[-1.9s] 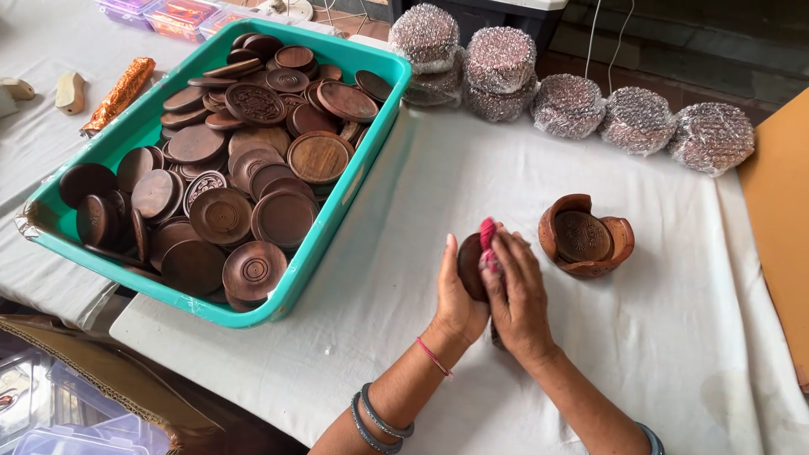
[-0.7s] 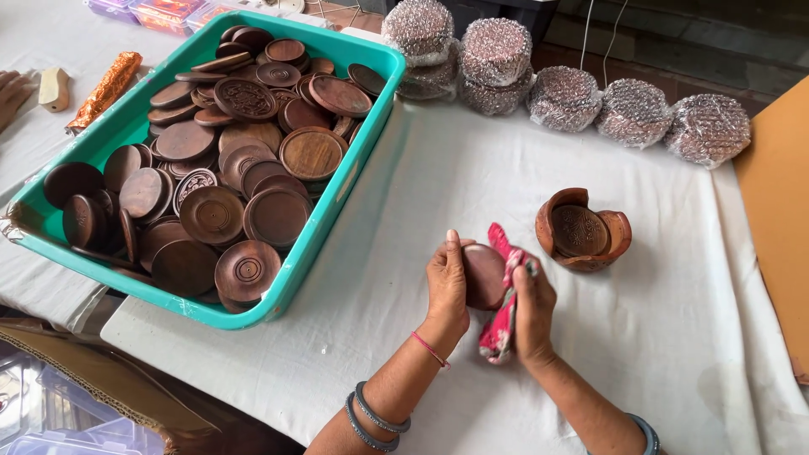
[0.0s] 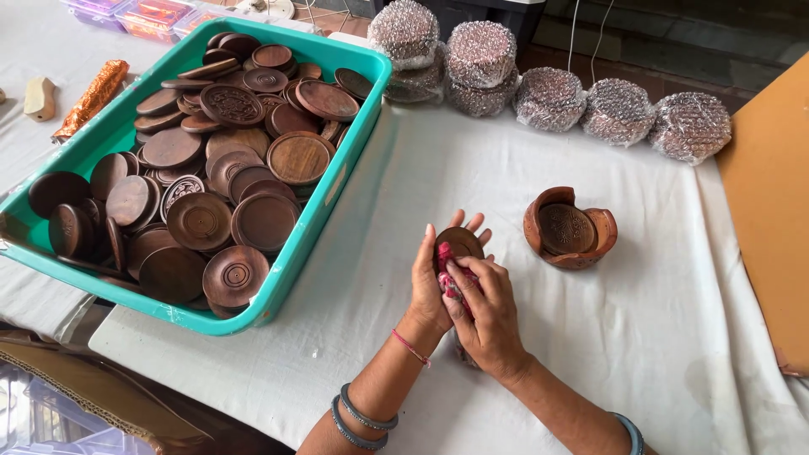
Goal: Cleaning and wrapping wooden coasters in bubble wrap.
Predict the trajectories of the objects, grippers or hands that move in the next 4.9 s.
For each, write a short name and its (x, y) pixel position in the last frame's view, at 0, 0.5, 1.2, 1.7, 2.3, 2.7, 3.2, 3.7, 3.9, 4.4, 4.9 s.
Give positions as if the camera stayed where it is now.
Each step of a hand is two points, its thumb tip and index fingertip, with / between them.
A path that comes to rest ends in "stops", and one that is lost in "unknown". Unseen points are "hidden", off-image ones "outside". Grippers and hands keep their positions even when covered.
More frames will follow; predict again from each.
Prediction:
pink patterned cloth: (450, 278) (471, 263) (453, 290) (464, 277) (484, 288) (482, 295) (482, 297) (485, 300) (486, 302) (485, 302) (511, 280)
dark wooden coaster: (459, 249) (452, 261) (453, 257) (453, 255) (241, 207) (161, 146) (187, 128) (212, 111) (222, 104) stops
brown wooden coaster: (171, 148) (171, 148) (171, 148) (171, 148) (171, 148) (182, 143) (197, 138) (211, 132) (179, 139) (159, 90) (481, 241)
left hand: (427, 228)/(464, 211) (434, 226)/(465, 208) (440, 232)/(454, 215) (448, 233)/(453, 210) (270, 186)/(271, 167) (195, 153)/(185, 161) (258, 146)/(204, 130) (208, 131)/(177, 125) (167, 125)/(153, 108) (135, 77)/(115, 73) (455, 228)/(453, 212)
right hand: (447, 293)/(450, 260) (470, 277)/(474, 242) (449, 292)/(449, 264) (460, 281)/(463, 254) (479, 257)/(483, 245) (471, 266)/(477, 253) (470, 268)/(475, 254) (473, 271)/(477, 258) (471, 273)/(476, 257) (470, 273)/(476, 257) (537, 243)/(521, 240)

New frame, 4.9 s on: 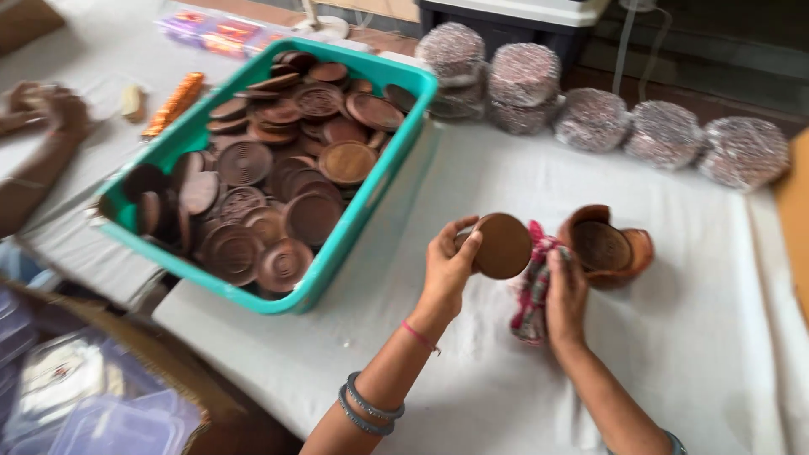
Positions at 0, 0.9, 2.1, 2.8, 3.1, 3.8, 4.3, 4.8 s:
pink patterned cloth: (532, 288) (496, 241) (523, 287) (495, 259) (481, 263) (507, 306) (509, 322) (514, 317)
brown wooden coaster: (502, 246) (491, 280) (498, 278) (476, 275) (496, 256) (513, 221) (594, 237) (597, 242)
left hand: (478, 233)/(477, 219) (464, 247)/(514, 244) (467, 242)/(506, 248) (451, 237)/(487, 224) (467, 240)/(507, 232) (495, 189)/(499, 188) (585, 217)/(585, 206) (547, 230)/(532, 231)
right hand: (559, 252)/(545, 249) (501, 266)/(501, 235) (531, 261)/(528, 239) (494, 272)/(502, 248) (478, 283)/(480, 253) (510, 261)/(502, 269) (510, 275)/(508, 282) (504, 269)/(502, 272)

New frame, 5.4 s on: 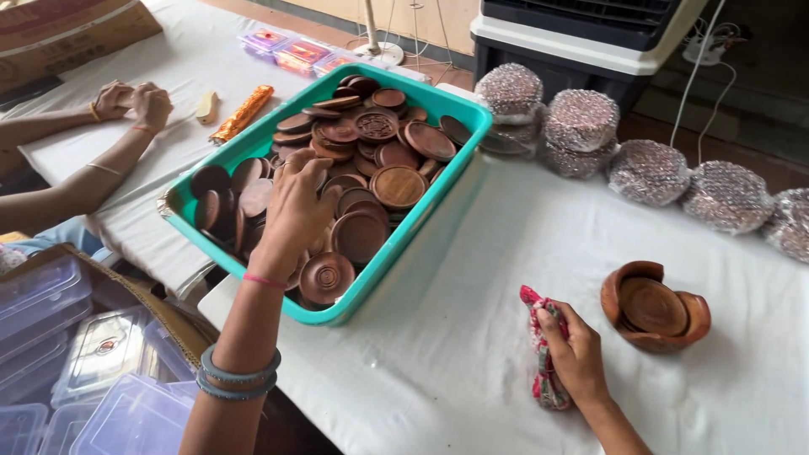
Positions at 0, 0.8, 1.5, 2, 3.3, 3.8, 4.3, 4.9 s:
pink patterned cloth: (545, 351) (542, 349) (541, 348) (545, 352) (566, 345) (524, 303) (517, 298) (527, 300)
engraved wooden coaster: hidden hidden hidden hidden (544, 305) (537, 290) (510, 297) (515, 296)
plain grey-brown coaster: hidden (375, 142) (317, 163) stops
left hand: (339, 192)/(332, 160) (363, 159)/(367, 143) (405, 203)/(421, 176) (388, 216)/(400, 186) (530, 267)/(563, 280) (506, 267)/(549, 272) (490, 268)/(527, 264) (488, 264)/(529, 256)
right hand: (543, 311)/(538, 316) (539, 311)/(537, 322) (538, 311)/(535, 318) (539, 314)/(537, 319) (580, 311)/(571, 305) (523, 330)/(531, 293) (521, 325)/(524, 292) (523, 325)/(531, 291)

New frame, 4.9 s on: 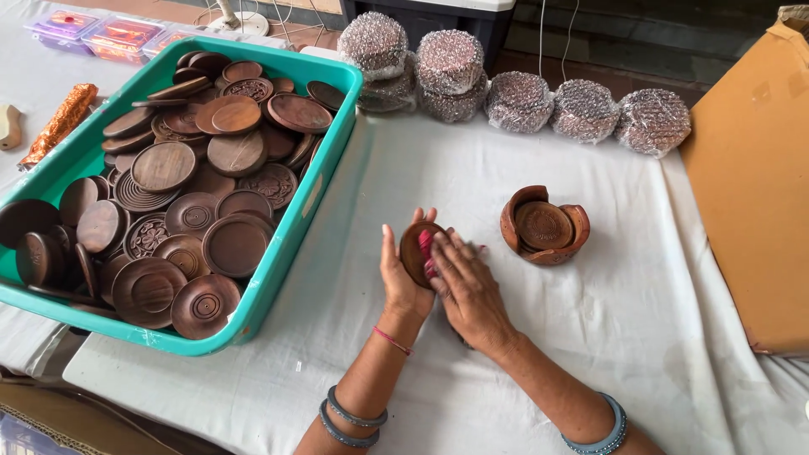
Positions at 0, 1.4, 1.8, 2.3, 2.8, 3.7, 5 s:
pink patterned cloth: (431, 253) (437, 258) (443, 254) (449, 244) (429, 265) (469, 297) (460, 240)
engraved wooden coaster: (420, 253) (438, 244) (420, 252) (434, 265) (438, 245) (443, 244) (446, 265)
left hand: (385, 228)/(424, 210) (408, 229)/(451, 219) (391, 225)/(425, 209) (421, 228)/(457, 219) (401, 227)/(443, 215) (408, 229)/(416, 216) (431, 237)/(465, 223)
right hand: (433, 278)/(433, 243) (433, 281)/(431, 251) (438, 279)/(443, 252) (444, 265)/(446, 237) (427, 283)/(425, 260) (464, 256)/(462, 256) (460, 255)/(468, 219)

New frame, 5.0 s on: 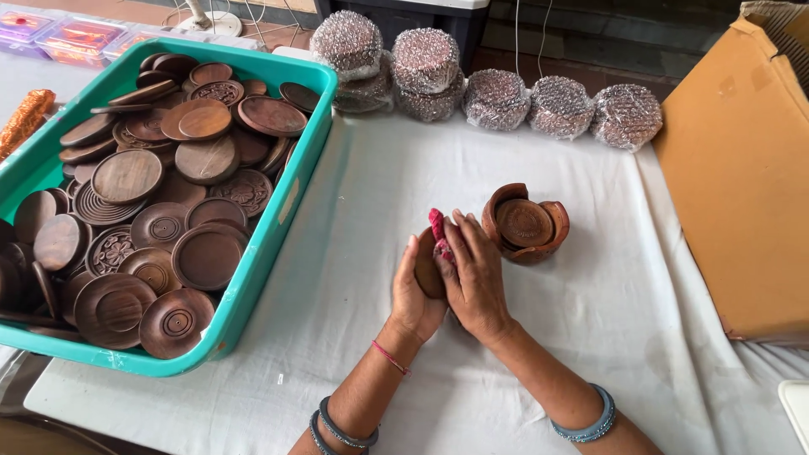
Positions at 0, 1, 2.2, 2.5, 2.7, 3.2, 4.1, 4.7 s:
pink patterned cloth: (441, 240) (439, 268) (459, 293) (476, 280) (486, 270) (462, 295) (468, 322) (473, 323)
engraved wooden coaster: (429, 265) hidden (434, 239) (445, 232) (455, 238) (440, 226) (443, 270) (446, 273)
left hand: (412, 238)/(446, 223) (420, 240)/(451, 223) (415, 235)/(433, 222) (434, 237)/(424, 220) (428, 236)/(425, 232) (420, 241)/(431, 242) (413, 243)/(464, 241) (442, 247)/(461, 240)
right hand: (442, 255)/(448, 219) (438, 273)/(441, 235) (461, 248)/(450, 256) (473, 241)/(468, 239) (485, 235)/(482, 239) (454, 258)/(460, 269) (458, 246)/(455, 212) (455, 246)/(453, 211)

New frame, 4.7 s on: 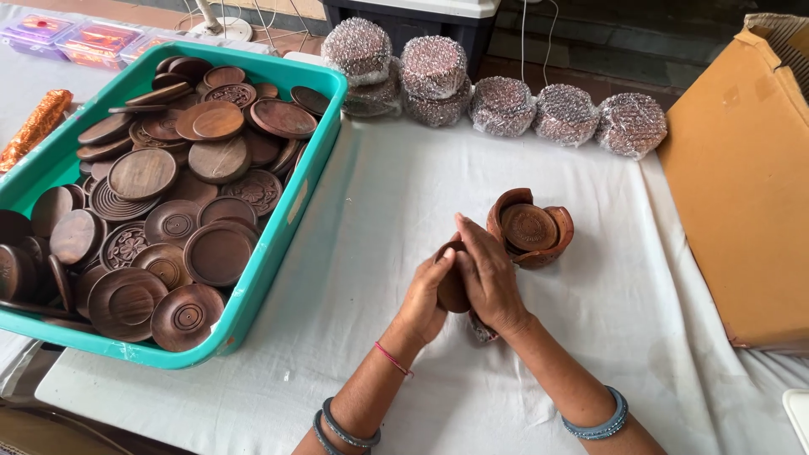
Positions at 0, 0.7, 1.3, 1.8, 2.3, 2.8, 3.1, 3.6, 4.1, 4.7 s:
pink patterned cloth: (479, 326) (460, 281) (465, 296) (480, 288) (440, 316) (473, 285) (464, 299) (448, 328) (453, 357) (453, 356)
engraved wooden coaster: (453, 277) (446, 267) (440, 259) (453, 259) (426, 261) (451, 276) (442, 275) (422, 250) (523, 220) (538, 229)
left hand: (449, 251)/(468, 245) (456, 257)/(459, 251) (418, 241)/(432, 241) (434, 252)/(437, 245) (395, 238)/(428, 228) (451, 256)/(474, 247) (434, 250)/(448, 253) (390, 240)/(405, 247) (513, 212)/(502, 206) (525, 229)/(509, 216)
right hand: (463, 250)/(461, 215) (459, 267)/(463, 238) (473, 250)/(464, 259) (481, 246)/(478, 252) (425, 296)/(435, 267) (470, 252)/(480, 240) (461, 261)/(469, 265) (441, 294)/(447, 293) (438, 323)/(453, 323) (436, 317)/(450, 314)

